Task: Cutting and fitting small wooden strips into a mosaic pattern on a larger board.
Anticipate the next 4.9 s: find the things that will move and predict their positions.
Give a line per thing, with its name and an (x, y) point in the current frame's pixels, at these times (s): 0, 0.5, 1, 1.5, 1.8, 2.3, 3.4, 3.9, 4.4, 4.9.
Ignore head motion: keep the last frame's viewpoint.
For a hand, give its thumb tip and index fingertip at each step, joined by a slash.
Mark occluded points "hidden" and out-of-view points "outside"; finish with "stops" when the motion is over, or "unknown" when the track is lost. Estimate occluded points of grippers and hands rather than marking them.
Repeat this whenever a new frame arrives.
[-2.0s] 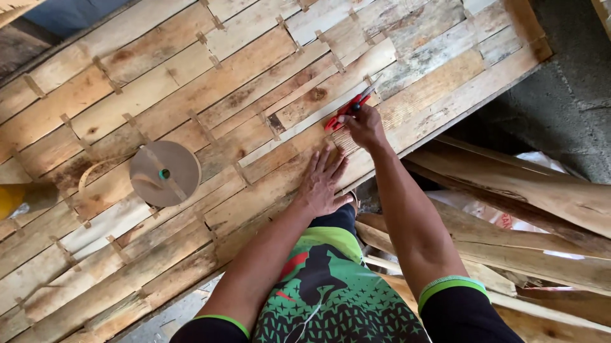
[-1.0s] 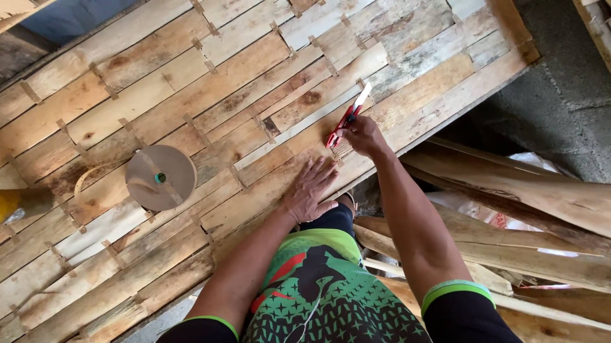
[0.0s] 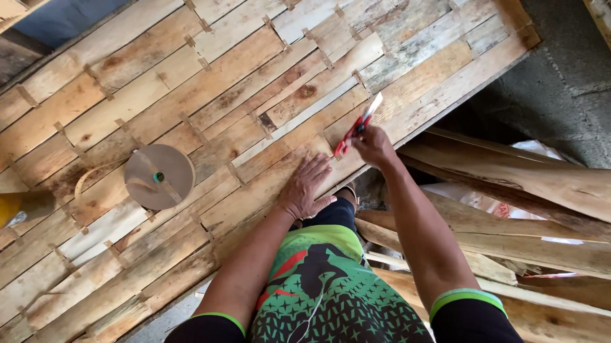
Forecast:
red utility knife: (359, 126) (359, 133) (405, 79) (406, 69) (407, 73) (399, 71) (362, 40) (354, 39) (349, 43) (351, 44)
left hand: (336, 199)/(330, 167) (334, 200)/(328, 168) (342, 151)/(328, 116) (348, 143)/(330, 104) (340, 137)/(329, 106) (340, 139)/(328, 105) (341, 135)/(328, 103) stops
right hand: (351, 140)/(353, 139) (349, 146)/(350, 144) (389, 85)/(391, 85) (390, 78)/(392, 76) (391, 81)/(393, 80) (388, 75)/(390, 75) (356, 48)/(358, 49) (357, 49)/(362, 48) (356, 51)/(358, 44) (360, 55)/(364, 43)

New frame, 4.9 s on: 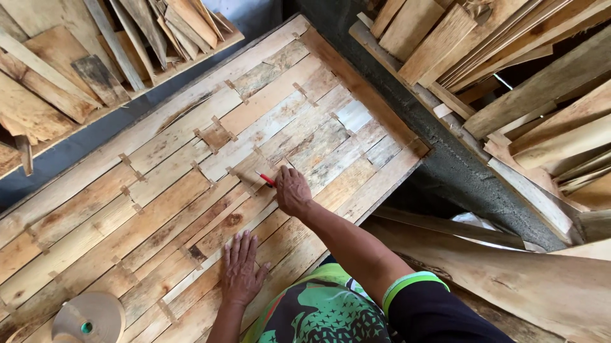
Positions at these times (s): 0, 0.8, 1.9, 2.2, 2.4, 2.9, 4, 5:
red utility knife: (271, 183) (268, 190) (277, 185) (280, 180) (282, 181) (303, 149) (279, 159) (274, 132)
left hand: (268, 262)/(254, 235) (263, 257)/(245, 235) (233, 275)/(211, 256) (235, 276)/(212, 257) (234, 276)/(212, 258) (233, 275)/(210, 259) (240, 274)/(218, 258) (241, 274)/(216, 259)
right hand: (279, 191)/(283, 180) (267, 197)/(275, 173) (284, 191)/(290, 192) (287, 186)/(291, 179) (288, 186)/(295, 182) (299, 161)/(301, 157) (282, 174)/(282, 170) (268, 146)/(270, 140)

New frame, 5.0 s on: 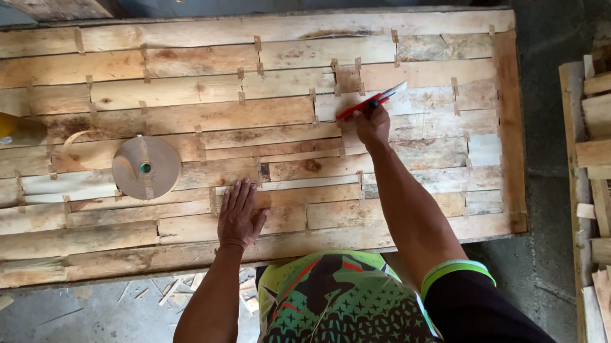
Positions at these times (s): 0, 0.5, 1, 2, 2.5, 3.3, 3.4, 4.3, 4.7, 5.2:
red utility knife: (371, 102) (343, 95) (341, 92) (370, 75) (367, 83) (316, 98) (310, 100) (269, 72) (285, 73) (291, 75)
right hand: (356, 112)/(361, 107) (332, 109)/(339, 104) (328, 107)/(334, 102) (355, 85)/(360, 81) (354, 98)/(356, 90) (313, 114)/(323, 110) (308, 113)/(317, 112) (256, 83)/(262, 81) (268, 84)/(272, 85) (277, 86)/(281, 84)

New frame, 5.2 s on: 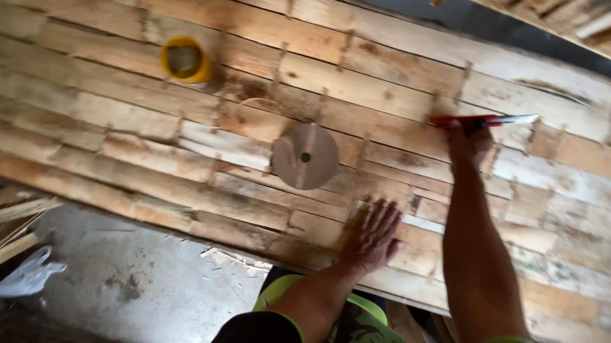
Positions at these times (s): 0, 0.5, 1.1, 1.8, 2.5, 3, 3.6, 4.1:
red utility knife: (479, 121) (477, 122) (461, 116) (462, 118) (492, 89) (482, 81) (480, 88) (494, 76)
left hand: (400, 244)/(400, 212) (402, 250)/(401, 216) (399, 251)/(398, 216) (393, 254)/(398, 214) (304, 209)/(236, 211) (303, 209)/(238, 213) (301, 204)/(237, 213) (297, 206)/(239, 214)
right hand: (453, 123)/(459, 124) (451, 122)/(455, 119) (439, 120)/(439, 122) (438, 123)/(437, 126) (474, 88)/(478, 87) (459, 81)/(466, 86) (457, 89)/(464, 92) (475, 73)/(471, 76)

